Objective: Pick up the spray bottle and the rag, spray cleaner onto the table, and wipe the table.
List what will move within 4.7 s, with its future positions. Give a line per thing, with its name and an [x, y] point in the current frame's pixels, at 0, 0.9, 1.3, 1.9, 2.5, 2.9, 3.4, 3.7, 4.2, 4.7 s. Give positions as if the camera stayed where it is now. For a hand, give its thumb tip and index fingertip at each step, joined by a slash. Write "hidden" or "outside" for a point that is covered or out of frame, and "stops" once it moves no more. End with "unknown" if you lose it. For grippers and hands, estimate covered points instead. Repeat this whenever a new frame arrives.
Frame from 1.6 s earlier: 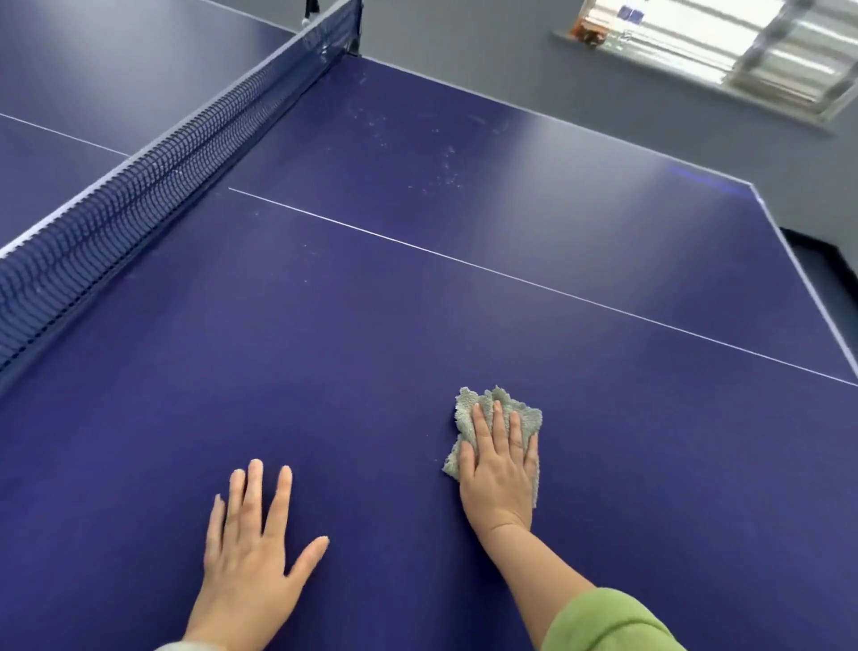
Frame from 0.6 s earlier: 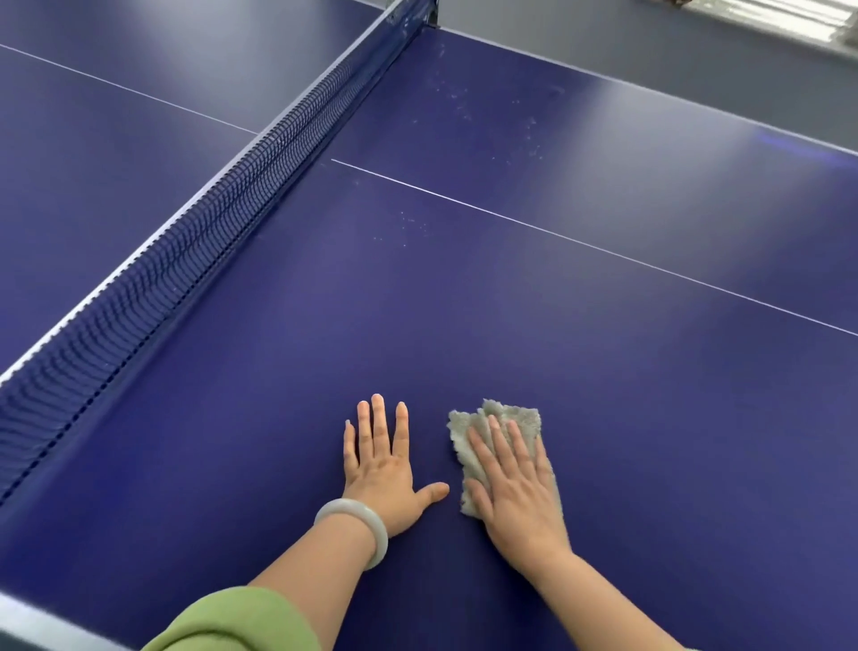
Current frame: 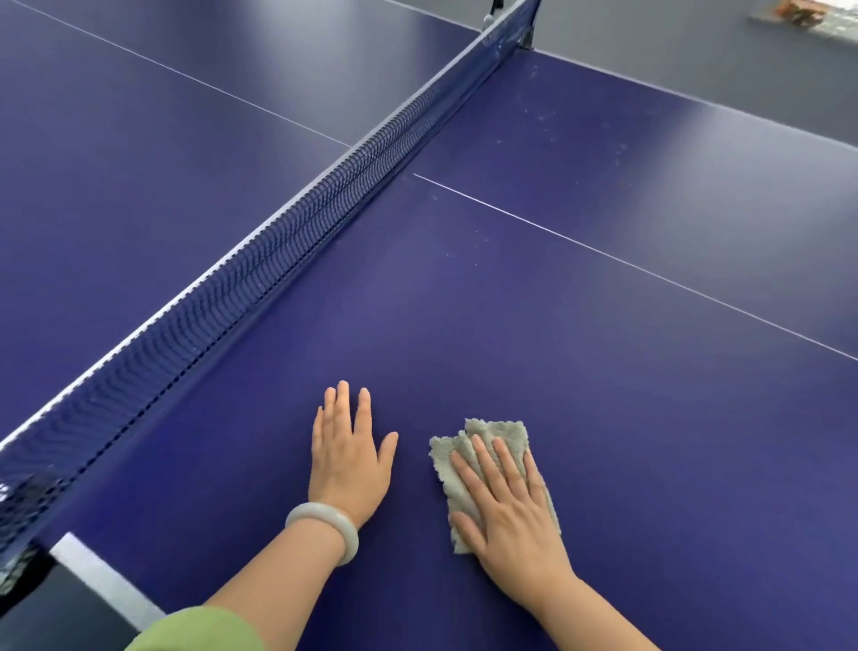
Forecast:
gray cleaning rag: [493, 483] [524, 246] [386, 273] [446, 411] [362, 551] [346, 410] [351, 600] outside outside outside
left hand: [390, 426]/[358, 384] [377, 404]/[346, 376] [375, 399]/[344, 377] [378, 399]/[347, 363] [250, 530]/[166, 473] [239, 550]/[150, 481] [241, 551]/[179, 480] outside/[333, 571] outside outside
right hand: [459, 509]/[465, 452] [496, 251]/[512, 231] [363, 290]/[356, 265] [419, 432]/[417, 387] [331, 591]/[331, 524] [302, 429]/[323, 382] [303, 624]/[335, 553] outside outside outside

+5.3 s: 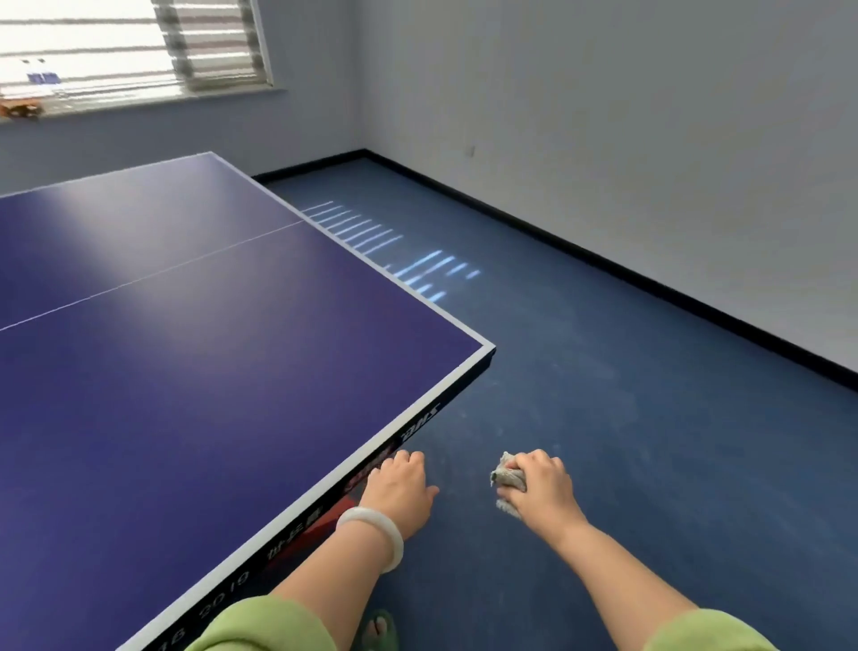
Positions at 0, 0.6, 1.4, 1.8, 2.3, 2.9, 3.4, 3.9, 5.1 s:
gray cleaning rag: [509, 482] [588, 325] [497, 225] [423, 201] [350, 182] [286, 200] [286, 217] [271, 222] [263, 207]
left hand: [436, 480]/[421, 462] [516, 316]/[503, 316] [464, 236]/[449, 241] [390, 215]/[378, 222] [337, 203]/[326, 209] [295, 224]/[280, 234] [290, 244]/[274, 254] [291, 242]/[279, 258] [295, 249]/[281, 259]
right hand: [499, 482]/[505, 472] [580, 322]/[584, 318] [495, 223]/[491, 224] [420, 201]/[417, 201] [349, 181]/[342, 182] [291, 202]/[279, 203] [296, 221]/[280, 227] [281, 225]/[263, 232] [269, 212]/[250, 214]

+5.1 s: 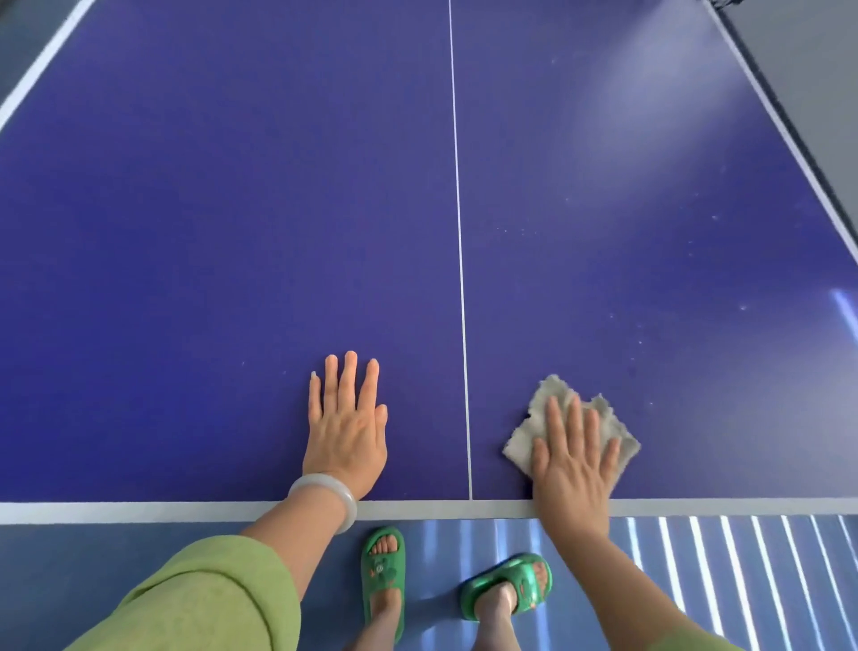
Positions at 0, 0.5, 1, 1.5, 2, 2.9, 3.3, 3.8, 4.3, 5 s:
gray cleaning rag: [571, 439] [642, 436] [680, 396] [612, 341] [509, 324] [698, 409] [662, 438] [770, 446] [787, 423] [792, 324]
left hand: [377, 410]/[366, 369] [440, 394]/[405, 363] [473, 405]/[421, 386] [470, 403]/[420, 383] [471, 399]/[419, 378] [472, 408]/[422, 386] [468, 405]/[423, 370] [621, 404]/[583, 373] [624, 400]/[576, 379] [622, 398]/[574, 375]
right hand: [545, 441]/[558, 402] [619, 445]/[614, 406] [662, 404]/[660, 368] [599, 353]/[588, 319] [493, 337]/[472, 307] [675, 399]/[695, 373] [639, 448]/[637, 408] [750, 451]/[737, 414] [772, 433]/[754, 396] [771, 317]/[777, 293]

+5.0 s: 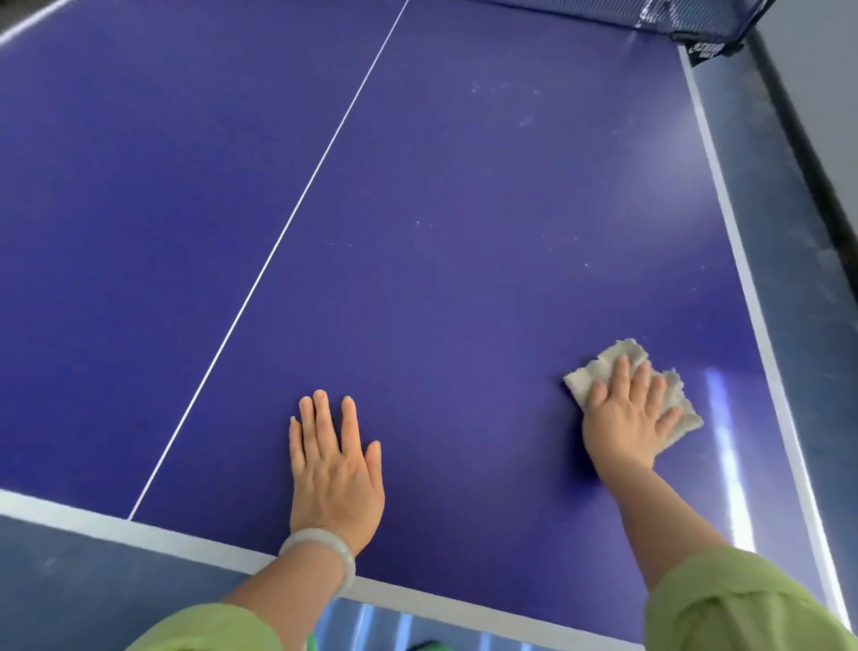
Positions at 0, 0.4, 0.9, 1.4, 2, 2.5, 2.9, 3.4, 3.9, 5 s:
gray cleaning rag: [633, 399] [525, 377] [428, 349] [503, 439] [546, 479] [661, 427] [682, 495] [716, 410] [776, 506] [712, 339]
left hand: [369, 443]/[339, 407] [370, 445]/[340, 409] [370, 444]/[339, 409] [370, 444]/[340, 410] [367, 446]/[337, 407] [436, 460]/[418, 413] [596, 476]/[542, 443] [604, 474]/[547, 435] [592, 473]/[543, 439] [645, 449]/[590, 459]
right hand: [606, 386]/[628, 360] [504, 387]/[501, 348] [404, 356]/[399, 321] [480, 445]/[488, 401] [518, 487]/[523, 443] [637, 424]/[648, 386] [660, 505]/[649, 456] [700, 421]/[680, 381] [763, 524]/[725, 481] [711, 360]/[677, 334]

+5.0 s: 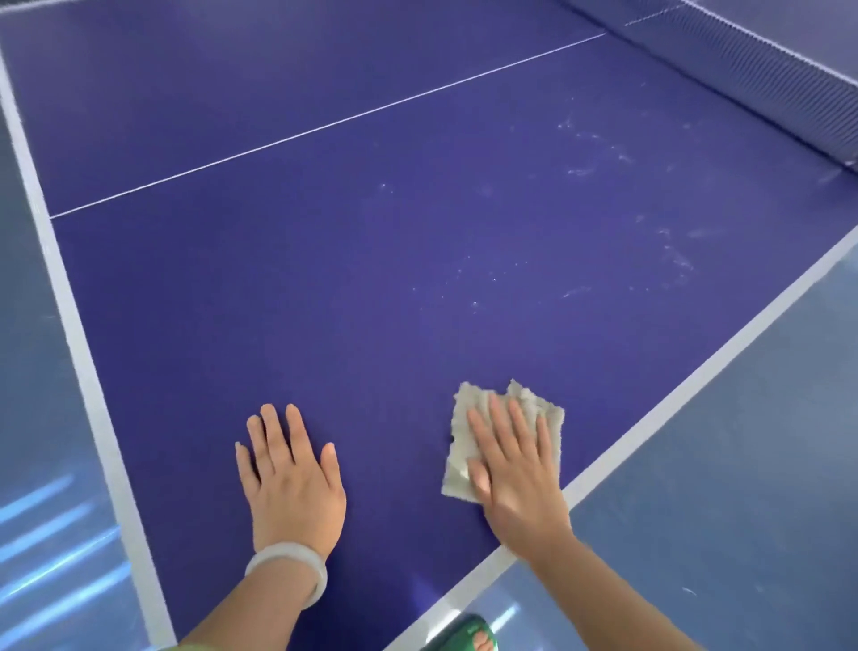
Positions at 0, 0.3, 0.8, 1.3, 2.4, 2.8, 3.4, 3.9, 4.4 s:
gray cleaning rag: [504, 443] [603, 389] [518, 333] [316, 333] [512, 344] [558, 370] [563, 349] [539, 314] [611, 266]
left hand: [324, 450]/[286, 421] [322, 448]/[284, 419] [322, 446]/[287, 419] [322, 445]/[285, 417] [331, 430]/[301, 415] [457, 366]/[415, 355] stops
right hand: [480, 456]/[479, 413] [583, 392]/[590, 361] [498, 343]/[501, 310] [296, 353]/[279, 321] [493, 357]/[493, 319] [541, 392]/[528, 349] [545, 369]/[531, 326] [521, 329]/[516, 293] [585, 260]/[597, 237]

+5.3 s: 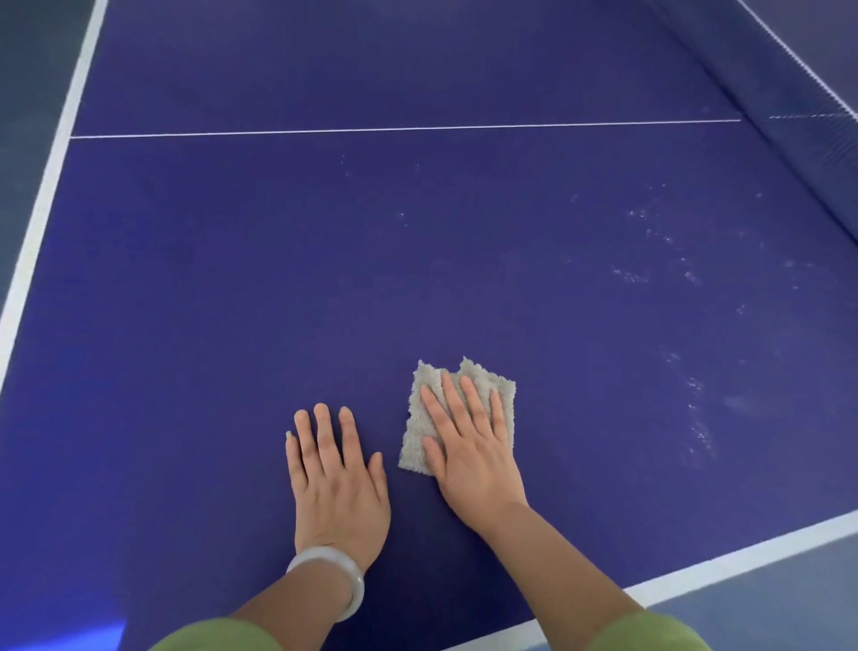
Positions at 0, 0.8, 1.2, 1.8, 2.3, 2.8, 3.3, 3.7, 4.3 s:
gray cleaning rag: [459, 419] [614, 520] [781, 510] [786, 486] [758, 417] [681, 379] [711, 393] [652, 342] [742, 349]
left hand: [370, 457]/[336, 420] [510, 440]/[481, 400] [534, 437]/[492, 401] [540, 441]/[491, 405] [539, 442]/[492, 405] [540, 439]/[491, 405] [561, 418]/[515, 402] [597, 389]/[558, 362] [594, 384]/[557, 359]
right hand: [433, 436]/[435, 388] [586, 529]/[588, 478] [758, 496]/[770, 466] [765, 476]/[775, 446] [737, 417]/[738, 383] [665, 390]/[653, 354] [694, 396]/[687, 367] [639, 350]/[622, 322] [719, 338]/[730, 316]

